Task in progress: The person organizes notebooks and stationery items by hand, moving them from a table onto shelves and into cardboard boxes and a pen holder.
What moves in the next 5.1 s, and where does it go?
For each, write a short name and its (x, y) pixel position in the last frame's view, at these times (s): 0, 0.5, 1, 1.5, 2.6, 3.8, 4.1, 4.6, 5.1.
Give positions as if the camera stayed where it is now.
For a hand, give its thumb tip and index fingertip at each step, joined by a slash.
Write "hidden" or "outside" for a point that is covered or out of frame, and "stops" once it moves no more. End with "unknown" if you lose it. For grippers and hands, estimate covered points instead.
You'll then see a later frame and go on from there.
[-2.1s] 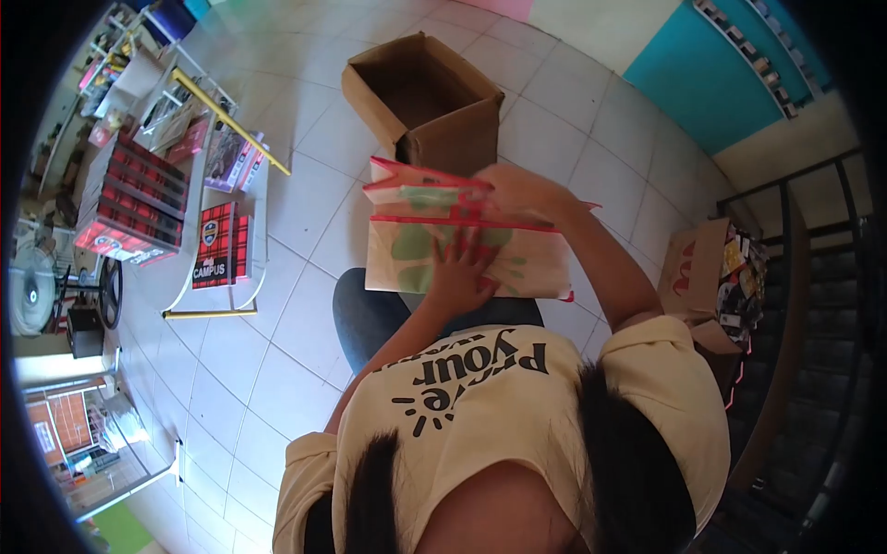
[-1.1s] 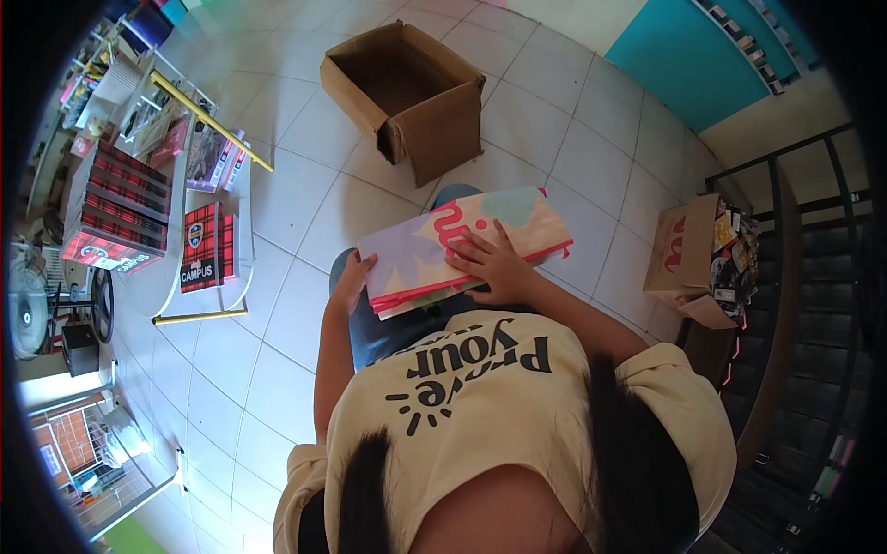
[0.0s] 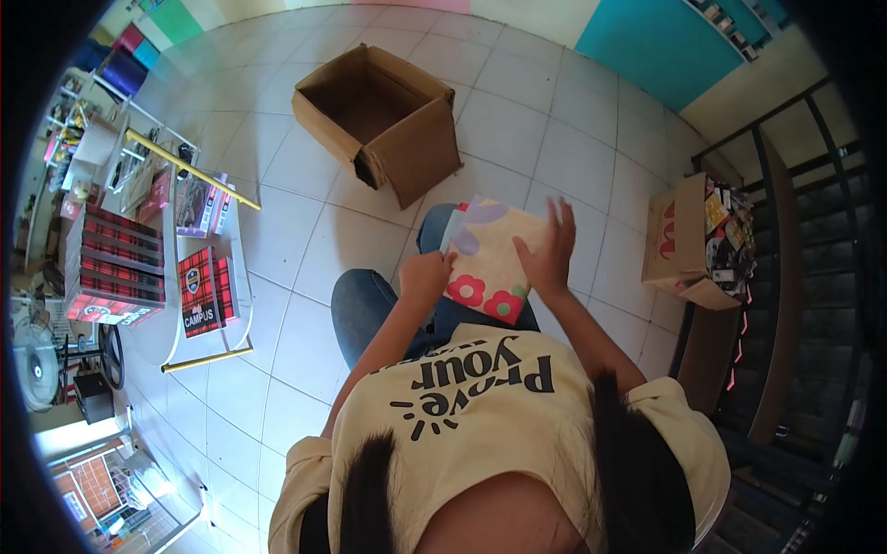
floral tote bag with pink handles: (492, 259) (474, 255) (492, 165) (574, 155) outside outside (154, 21) (115, 62) (110, 76)
worn brown cardboard box with torn flaps: (377, 118) (377, 118) (366, 98) (364, 118) outside (124, 55) (103, 88) (66, 136) (57, 162)
left hand: (453, 254)/(437, 267) (435, 254)/(425, 252) (399, 142)/(396, 125) (395, 143)/(400, 137) outside (123, 36)/(126, 36) (101, 71)/(102, 73) (68, 116)/(66, 123) (53, 152)/(54, 151)
right hand: (512, 236)/(548, 205) (479, 221)/(480, 231) (520, 153)/(523, 160) (581, 162)/(586, 166) outside outside outside (115, 62)/(116, 60) (109, 78)/(112, 79)

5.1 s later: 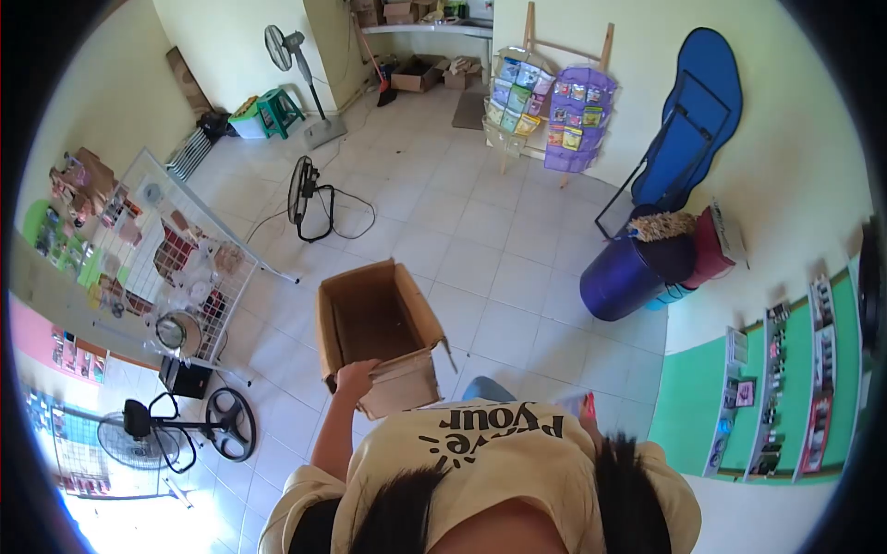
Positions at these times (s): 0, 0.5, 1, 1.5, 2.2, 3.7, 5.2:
floral tote bag with pink handles: (585, 409) (526, 238) (467, 124) (461, 80) (456, 49) (455, 60) (440, 50)
worn brown cardboard box with torn flaps: (378, 337) (390, 185) (379, 102) (408, 70) (430, 61) (438, 88) (449, 71)
small cardboard box with open flaps: (463, 73) (463, 73) (463, 73) (463, 73) (463, 73) (463, 73) (454, 52)
left hand: (369, 377)/(379, 362) (379, 206)/(381, 197) (373, 114)/(377, 109) (399, 77)/(404, 76) (421, 67)/(425, 68) (428, 94)/(435, 94) (445, 75)/(449, 73)
right hand: (572, 426)/(576, 413) (524, 257)/(532, 247) (476, 135)/(480, 135) (481, 126)/(486, 130) (462, 57)/(465, 55) (453, 72)/(455, 71) (448, 51)/(449, 49)

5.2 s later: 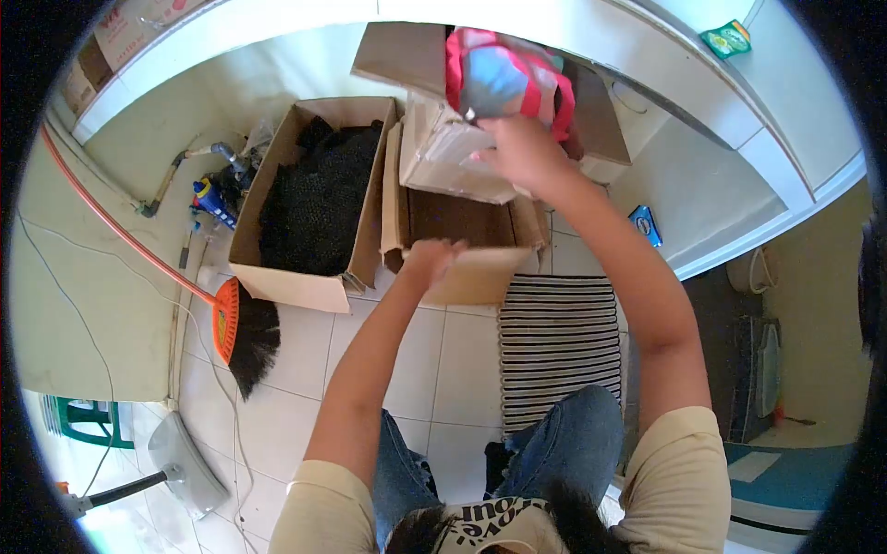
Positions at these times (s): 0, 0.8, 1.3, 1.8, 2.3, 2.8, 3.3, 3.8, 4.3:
worn brown cardboard box with torn flaps: (464, 235) (452, 270) (457, 255) (472, 224) (463, 235) (482, 292) (480, 285) (468, 258) (473, 224)
small cardboard box with open flaps: (478, 122) (470, 192) (472, 203) (486, 171) (481, 185) (503, 257) (499, 251) (488, 200) (489, 164)
large cardboard box of black bubble wrap: (316, 198) (316, 198) (316, 198) (316, 198) (314, 206) (315, 205) (297, 291) (304, 278) (300, 310)
left hand: (448, 263)/(462, 248) (423, 286)/(420, 265) (422, 268)/(381, 261) (441, 213)/(393, 197) (384, 275)/(377, 249) (343, 288)/(336, 288) (330, 411)/(328, 413) (347, 385)/(345, 388) (334, 448)/(331, 450)
right hand: (476, 159)/(479, 131) (462, 243)/(460, 236) (460, 277)/(457, 245) (488, 237)/(481, 222) (477, 260)/(473, 237) (501, 348)/(499, 323) (499, 339)/(495, 318) (481, 274)/(472, 251) (479, 267)/(479, 225)

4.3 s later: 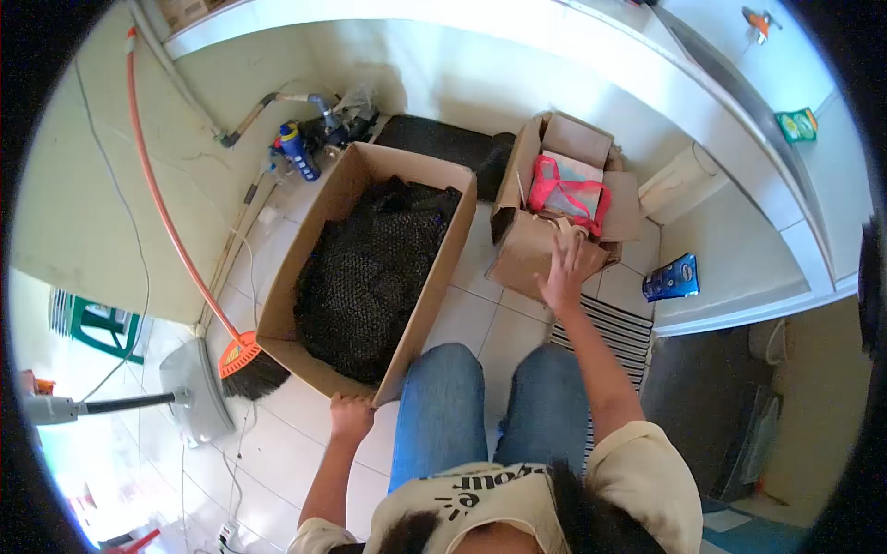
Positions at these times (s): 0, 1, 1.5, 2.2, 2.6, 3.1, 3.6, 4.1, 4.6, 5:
worn brown cardboard box with torn flaps: (547, 233) (541, 205) (541, 205) (541, 205) (541, 205) (541, 205) (541, 205) (546, 215) (554, 214) (543, 222)
large cardboard box of black bubble wrap: (369, 270) (342, 260) (325, 285) (347, 247) (365, 221) (368, 231) (366, 234) (379, 249) (375, 268) (386, 212)
flat black plastic package: (443, 145) (419, 146) (319, 146) (336, 238) (364, 209) stops
left hand: (370, 406)/(366, 407) (370, 402)/(371, 398) (375, 378)/(377, 366) (356, 352)/(322, 347) (378, 334)/(342, 329) (354, 352)/(319, 335) (351, 360)/(318, 344) (318, 350)/(302, 334) (321, 384)/(329, 383) (371, 313)/(377, 317)
right hand: (546, 272)/(558, 236) (460, 157)/(453, 165) (390, 125)/(369, 129) (359, 247)/(379, 208) (411, 332)/(416, 315) (390, 356)/(396, 345) (527, 235)/(540, 197) (547, 243)/(554, 219) (557, 246)/(567, 224) (543, 256)/(550, 233)

